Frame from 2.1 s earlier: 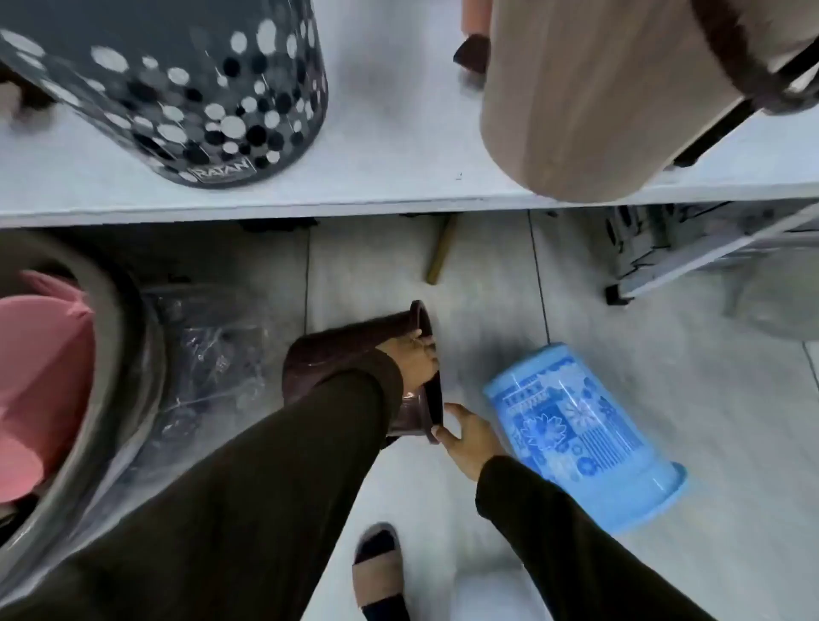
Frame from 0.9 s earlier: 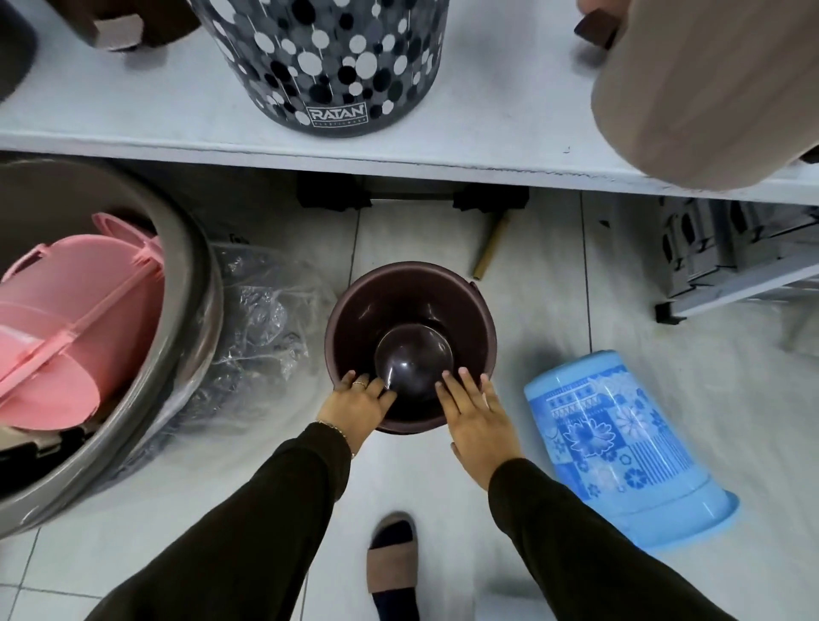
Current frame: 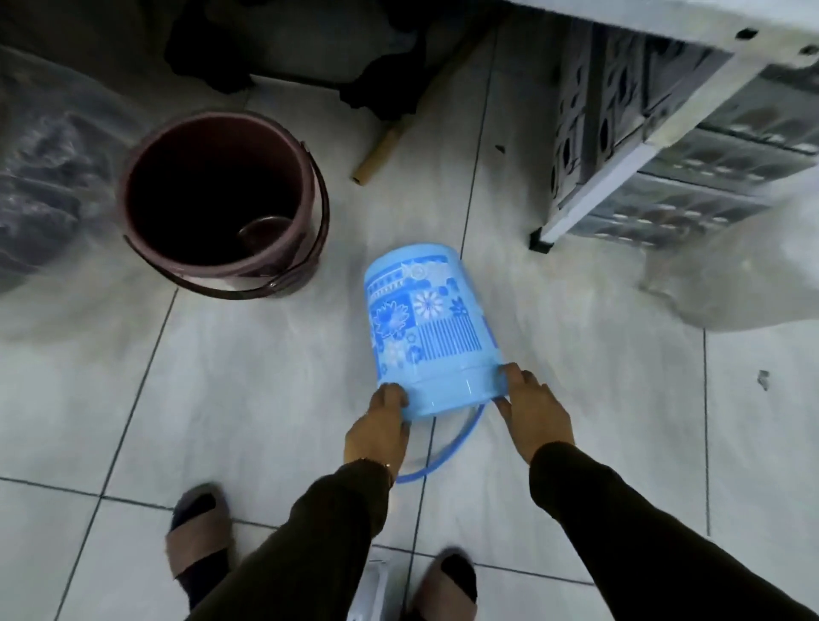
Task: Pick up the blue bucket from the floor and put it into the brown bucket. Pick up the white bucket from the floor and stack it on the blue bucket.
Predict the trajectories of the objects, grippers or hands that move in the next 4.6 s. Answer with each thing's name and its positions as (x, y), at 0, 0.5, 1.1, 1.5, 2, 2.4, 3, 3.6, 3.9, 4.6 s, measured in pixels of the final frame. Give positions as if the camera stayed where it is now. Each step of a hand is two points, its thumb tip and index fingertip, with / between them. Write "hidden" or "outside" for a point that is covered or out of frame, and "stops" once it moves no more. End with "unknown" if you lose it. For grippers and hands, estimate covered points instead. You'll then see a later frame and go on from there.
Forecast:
blue patterned bucket: (431, 333) (521, 268) (501, 233) (499, 228) (504, 229) (504, 229) (504, 229) (504, 229) (504, 229) (510, 246)
small white bucket: (369, 592) (369, 592) (369, 592) (369, 592) (369, 592) (369, 592) (357, 562) (379, 384) (370, 414) (359, 421)
left hand: (413, 421)/(406, 398) (458, 277)/(448, 266) (436, 246)/(427, 236) (447, 240)/(425, 229) (418, 332)/(405, 269) (328, 584)/(358, 519) outside (297, 483)/(312, 476) (333, 459)/(359, 420) (454, 276)/(442, 276)
right hand: (498, 392)/(505, 366) (547, 326)/(592, 283) (553, 284)/(601, 262) (556, 274)/(590, 265) (532, 329)/(574, 280) (448, 541)/(482, 480) outside (399, 493)/(386, 488) (422, 448)/(444, 373) (571, 286)/(609, 273)

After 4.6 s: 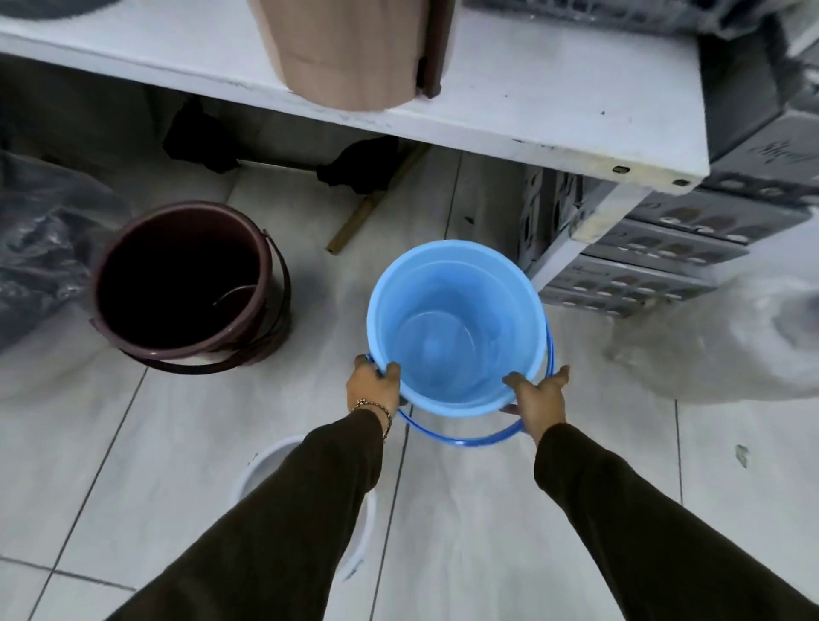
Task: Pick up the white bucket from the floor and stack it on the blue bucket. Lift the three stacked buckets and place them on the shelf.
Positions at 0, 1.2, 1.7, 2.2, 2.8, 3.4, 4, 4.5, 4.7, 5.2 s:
brown plastic bucket: (189, 287) (189, 287) (189, 287) (189, 287) (189, 287) hidden hidden (213, 394) (198, 413) (12, 484)
blue patterned bucket: (457, 329) (135, 259) (143, 281) (122, 285) (122, 285) (122, 285) (122, 285) (145, 289) (124, 300) outside
small white bucket: (301, 502) (301, 502) (301, 502) (301, 502) (309, 501) (120, 263) (155, 294) (175, 293) (159, 304) outside
left hand: (392, 364)/(383, 363) (54, 319)/(52, 324) (80, 322)/(39, 307) (172, 477)/(161, 441) (232, 548)/(227, 494) outside (87, 321)/(48, 301) (94, 314)/(88, 305) (69, 328)/(64, 317) outside
right hand: (505, 375)/(547, 360) (188, 293)/(240, 260) (198, 324)/(275, 295) (295, 469)/(357, 436) (366, 530)/(374, 502) (187, 289)/(202, 242) (199, 293)/(223, 248) (202, 303)/(275, 281) (187, 317)/(252, 303) outside/(65, 277)

